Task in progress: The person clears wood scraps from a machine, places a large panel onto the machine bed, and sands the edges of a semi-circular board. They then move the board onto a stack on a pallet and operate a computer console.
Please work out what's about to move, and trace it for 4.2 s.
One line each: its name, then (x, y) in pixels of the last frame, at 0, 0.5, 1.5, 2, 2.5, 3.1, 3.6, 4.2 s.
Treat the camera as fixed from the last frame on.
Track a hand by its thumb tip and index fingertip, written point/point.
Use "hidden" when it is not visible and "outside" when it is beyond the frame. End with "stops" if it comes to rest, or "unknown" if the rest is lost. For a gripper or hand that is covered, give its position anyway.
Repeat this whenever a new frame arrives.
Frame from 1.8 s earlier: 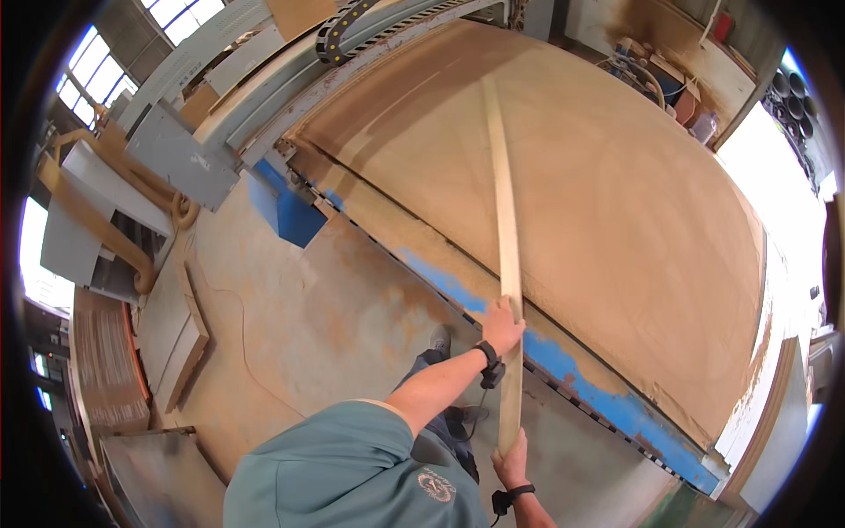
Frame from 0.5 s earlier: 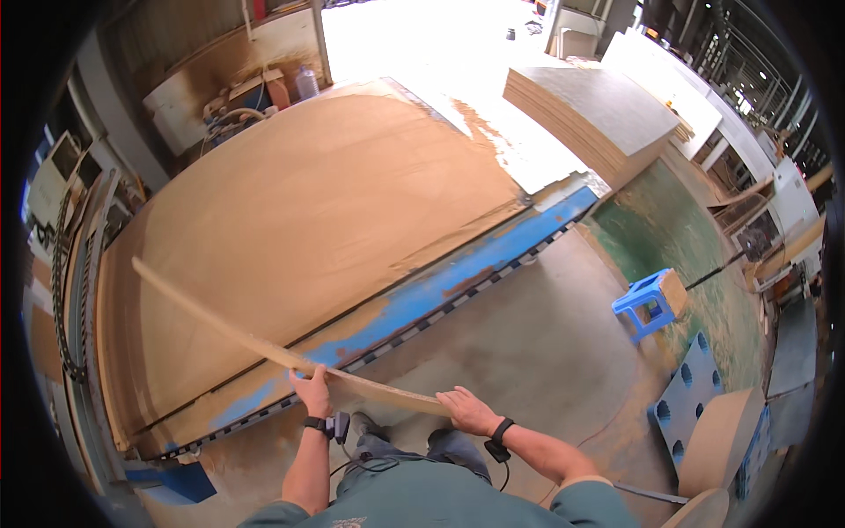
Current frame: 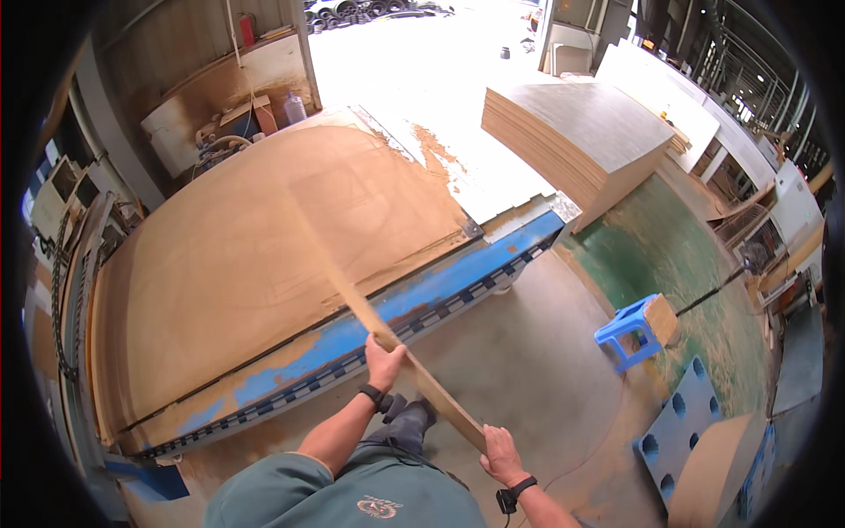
long thin wooden strip: (362, 309) (491, 202) (529, 166) (503, 156) (515, 134) (523, 64) stops
left hand: (401, 346)/(377, 333) (527, 263)/(505, 249) (554, 223)/(536, 221) (541, 212)/(528, 216) (564, 199)/(554, 200) (559, 176)/(554, 178) (502, 121)/(497, 124) (516, 108)/(512, 110)
right hand: (485, 455)/(486, 428) (567, 382)/(578, 351) (601, 257)/(598, 242) (557, 224)/(556, 206) (579, 204)/(572, 195) (620, 208)/(624, 214) (613, 185)/(617, 195) (607, 196)/(613, 205)

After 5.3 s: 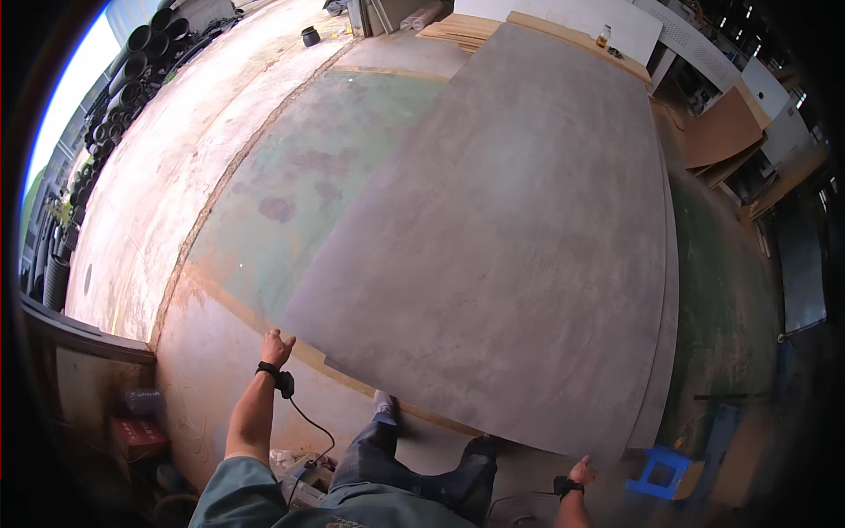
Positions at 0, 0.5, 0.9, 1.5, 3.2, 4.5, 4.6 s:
large gray rectangular panel: (515, 211) (530, 201) (532, 245) (531, 254) (387, 437) (343, 521) outside
left hand: (292, 341)/(277, 335) (296, 322)/(277, 312) (309, 310)/(306, 319) (312, 305)/(315, 313) (188, 463)/(198, 464) (185, 446)/(198, 453) (199, 452)/(210, 456)
right hand: (587, 454)/(589, 471) (413, 419)/(406, 424) (368, 396)/(362, 399) (339, 342)/(335, 339) (222, 498)/(218, 491) outside outside

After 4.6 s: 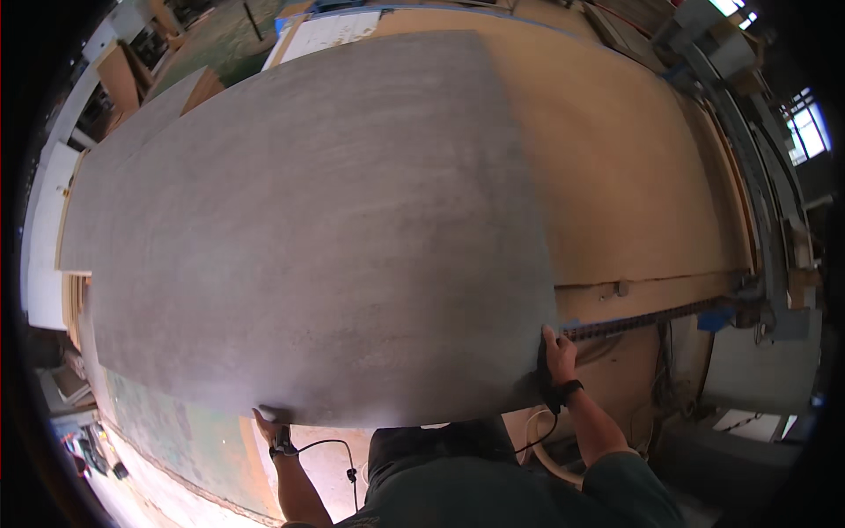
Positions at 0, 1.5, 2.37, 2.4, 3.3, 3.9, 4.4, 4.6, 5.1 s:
large gray rectangular panel: (304, 224) (290, 248) (227, 249) (225, 250) (148, 290) (155, 292) (146, 308) (141, 311) (159, 294)
left hand: (250, 408)/(265, 399) (376, 406)/(393, 401) (301, 517)/(310, 513) (296, 514)/(306, 511) (211, 510)/(216, 511) (131, 441)/(135, 442) (107, 358)/(110, 363) (106, 334)/(108, 339) (110, 304)/(114, 311)
right hand: (547, 329)/(551, 344) (618, 288)/(629, 280) (435, 330)/(444, 316) (430, 331)/(440, 319) (215, 399)/(223, 388) (184, 409)/(191, 410) (153, 407)/(156, 410) (143, 404)/(151, 409) (141, 394)/(146, 392)

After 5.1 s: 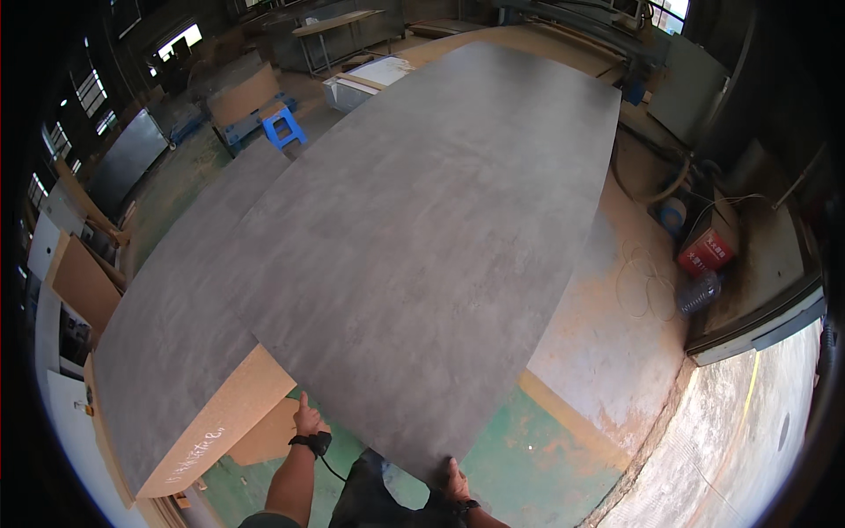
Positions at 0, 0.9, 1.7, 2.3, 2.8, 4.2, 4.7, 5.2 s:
large gray rectangular panel: (442, 218) (441, 171) (479, 130) (469, 103) (457, 99) (468, 67) (477, 53) (460, 49)
left hand: (303, 393)/(313, 404) (303, 330)/(324, 333) (399, 211)/(401, 232) (383, 163)/(386, 179) (394, 149)/(393, 175) (348, 114)/(356, 124) (370, 91)/(366, 91) (402, 84)/(403, 78)
right hand: (452, 460)/(443, 468) (473, 426)/(453, 447) (555, 287)/(541, 302) (507, 239)/(497, 259) (519, 210)/(515, 230) (498, 193)/(485, 215) (472, 126)/(490, 126) (469, 112)/(483, 107)

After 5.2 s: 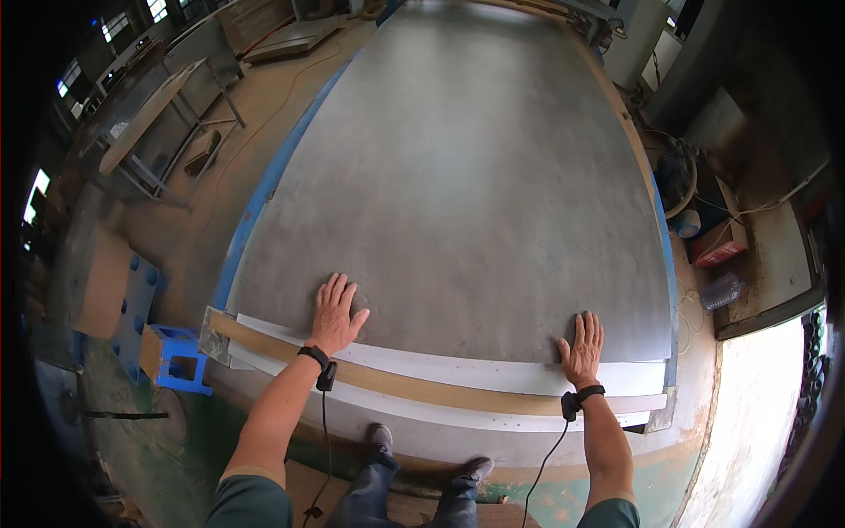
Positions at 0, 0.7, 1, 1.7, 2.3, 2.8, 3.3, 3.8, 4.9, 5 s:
large gray rectangular panel: (462, 152) (422, 139) (418, 125) (439, 96) (445, 92) (469, 110) (451, 128) (505, 93) stops
left hand: (366, 312)/(353, 286) (336, 287)/(328, 265) (321, 260)/(315, 239) (344, 213)/(340, 196) (374, 170)/(368, 157) (384, 161)/(379, 148) (418, 172)/(407, 157) (377, 171)/(371, 176) (183, 410)/(190, 418) (163, 388)/(170, 399)
right hand: (562, 342)/(581, 318) (529, 338)/(553, 314) (511, 320)/(536, 299) unknown

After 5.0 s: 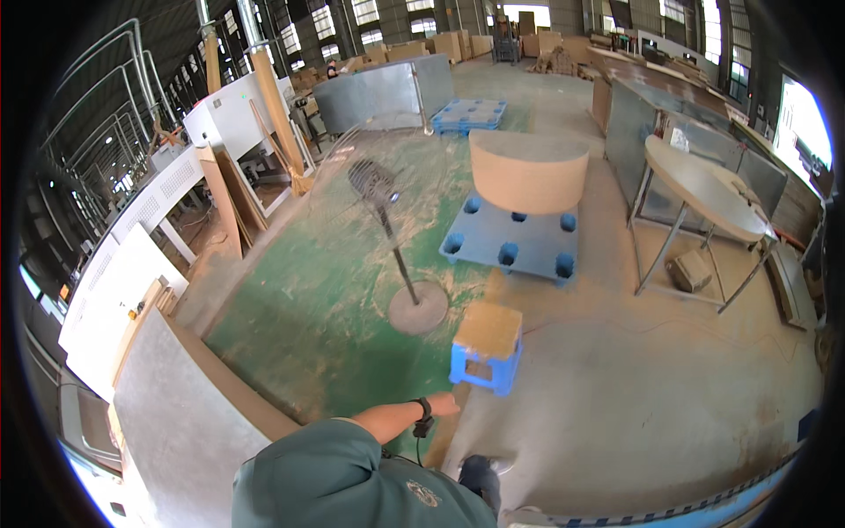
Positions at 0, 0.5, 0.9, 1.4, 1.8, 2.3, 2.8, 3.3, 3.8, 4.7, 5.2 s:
left hand: (458, 412)/(446, 413) (526, 380)/(513, 380) (589, 350)/(585, 350) (722, 355)/(715, 354) (733, 363)/(726, 361) (800, 378)/(795, 375) unknown
right hand: (564, 527)/outside (608, 492)/(602, 502) (630, 508)/(622, 515) (616, 500)/(614, 504) (733, 490)/(727, 494) unknown

